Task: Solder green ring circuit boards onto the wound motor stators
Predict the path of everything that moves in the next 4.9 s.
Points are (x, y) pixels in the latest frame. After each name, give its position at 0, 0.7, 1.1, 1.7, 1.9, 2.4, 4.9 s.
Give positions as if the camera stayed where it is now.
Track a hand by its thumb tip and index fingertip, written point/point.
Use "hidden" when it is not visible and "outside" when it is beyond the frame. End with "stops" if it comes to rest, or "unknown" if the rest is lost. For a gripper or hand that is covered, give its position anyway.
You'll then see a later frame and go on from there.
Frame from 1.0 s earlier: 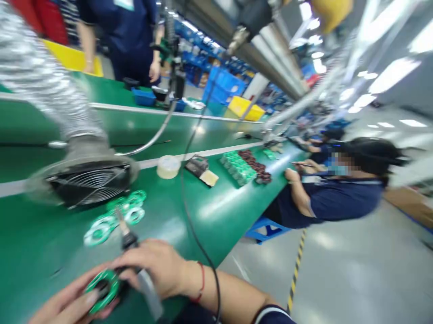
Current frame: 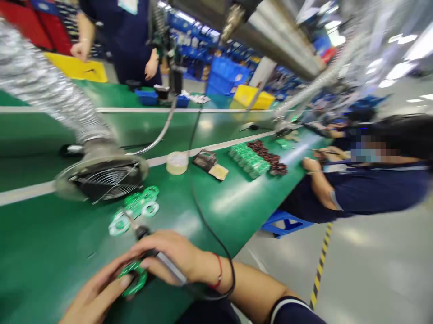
soldering iron: (160, 256) (142, 264) (142, 267) (149, 244) (148, 246) (137, 262) (164, 226)
stator with green ring board: (133, 278) (92, 297) (95, 299) (95, 273) (100, 273) (97, 279) outside
right hand: (135, 266)/(125, 251) (131, 268)/(104, 276) (130, 271)/(106, 275) (124, 259)/(126, 237) (125, 262)/(126, 238) (115, 293)/(111, 251) (148, 244)/(148, 230)

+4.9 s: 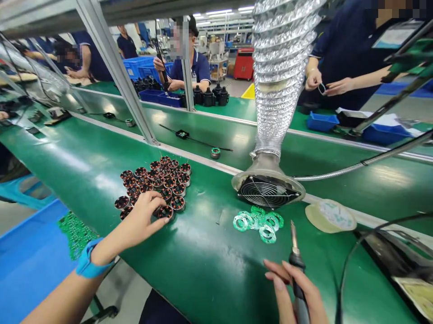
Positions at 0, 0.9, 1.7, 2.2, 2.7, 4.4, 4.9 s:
soldering iron: (298, 283) (245, 252) (291, 311) outside outside hidden hidden
wound motor stator: (163, 212) (213, 255) (228, 253) (236, 258) (235, 258) (231, 251) (227, 255)
green ring circuit board: hidden hidden (246, 251) (246, 251) (246, 251) (241, 247) (235, 253)
left hand: (164, 214)/(164, 207) (205, 263)/(212, 252) (224, 257)/(232, 248) (234, 263)/(237, 247) (234, 263)/(236, 247) (229, 254)/(232, 246) (239, 253)/(230, 249)
right hand: (272, 277)/(274, 263) (240, 250)/(236, 233) (270, 284)/(266, 266) (278, 295)/(276, 292) (277, 296)/(274, 293) unknown

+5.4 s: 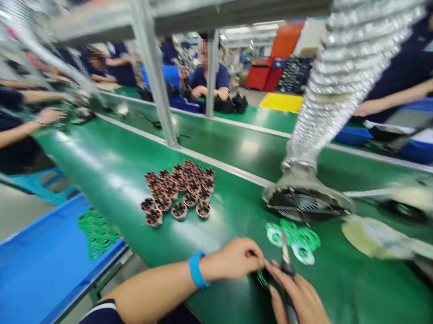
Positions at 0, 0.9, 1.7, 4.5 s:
soldering iron: (288, 281) outside (293, 298) (293, 272)
wound motor stator: (262, 278) (267, 276) (273, 273) (273, 282)
green ring circuit board: (263, 278) (266, 276) (272, 273) (274, 281)
left hand: (261, 264)/(263, 268) (257, 259)/(255, 264) (258, 263)/(259, 270) (265, 271)/(261, 269)
right hand: (277, 286)/(267, 264) outside/(302, 302) (269, 281)/(271, 256) (263, 281)/(265, 258)

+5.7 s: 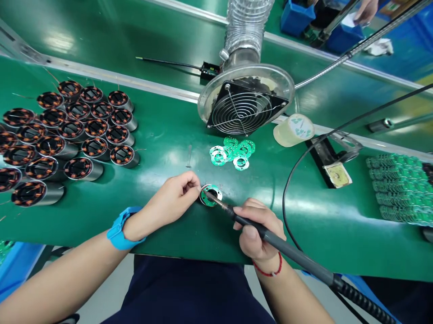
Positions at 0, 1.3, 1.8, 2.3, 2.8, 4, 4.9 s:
soldering iron: (265, 234) (232, 205) (240, 199) (248, 192) (248, 205) (239, 211) (251, 203)
wound motor stator: (210, 196) (205, 197) (206, 201) (206, 208) (212, 196) (202, 205) (206, 200)
green ring circuit board: (211, 195) (206, 196) (207, 199) (207, 207) (215, 209) (203, 205) (207, 200)
left hand: (197, 187)/(197, 193) (206, 196)/(207, 187) (212, 203)/(218, 200) (209, 205)/(217, 197) (200, 199)/(207, 177) (207, 199)/(215, 184) (210, 194)/(209, 185)
right hand: (246, 225)/(232, 212) (210, 207)/(216, 179) unknown

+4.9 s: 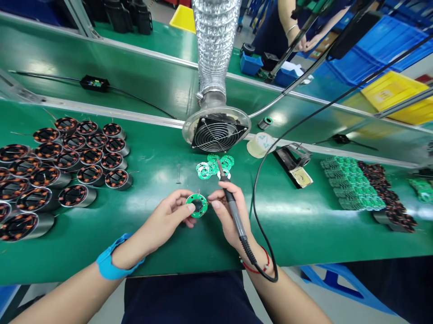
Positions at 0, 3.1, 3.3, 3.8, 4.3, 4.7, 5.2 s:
soldering iron: (233, 207) (266, 211) (264, 222) (230, 185) (232, 214) (259, 225) (260, 225)
wound motor stator: (196, 206) (136, 108) stops
wound motor stator: (118, 179) (118, 187) (141, 194) (181, 208) (193, 203) (201, 200) (202, 197)
green ring circuit board: (196, 205) (134, 101) stops
green ring circuit board: hidden hidden hidden (222, 175) (215, 196) stops
left hand: (200, 203)/(199, 197) (114, 194)/(121, 189) (141, 201)/(146, 195) (165, 201)/(178, 188) (193, 211)/(194, 200) (201, 205)/(204, 190) (203, 201)/(206, 187)
right hand: (211, 201)/(217, 184) (256, 215)/(248, 200) (249, 210)/(241, 200) (225, 188)/(223, 174) (224, 208)/(215, 197) (241, 218)/(239, 212) (241, 216)/(239, 211)

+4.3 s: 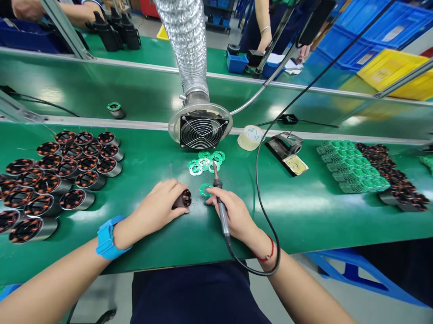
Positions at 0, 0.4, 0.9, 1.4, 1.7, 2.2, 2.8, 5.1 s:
soldering iron: (221, 205) (247, 213) (248, 212) (247, 211) (247, 211) (243, 210) (225, 200) (201, 191)
wound motor stator: (183, 198) (190, 194) (191, 192) (191, 191) (192, 191) (193, 191) (191, 197) (182, 204)
green ring circuit board: (206, 190) (207, 188) (207, 188) (207, 188) (207, 188) (207, 188) (204, 185) (194, 202)
left hand: (185, 206)/(185, 196) (193, 201)/(195, 186) (195, 197)/(196, 182) (195, 195)/(195, 181) (195, 195)/(196, 181) (195, 195)/(197, 182) (196, 205)/(194, 187) (188, 197)/(184, 197)
right hand: (213, 200)/(203, 191) (230, 207)/(227, 202) (230, 206)/(228, 202) (229, 206)/(228, 201) (229, 205)/(227, 200) (229, 205)/(228, 196) (206, 192)/(212, 176) (190, 206)/(183, 191)

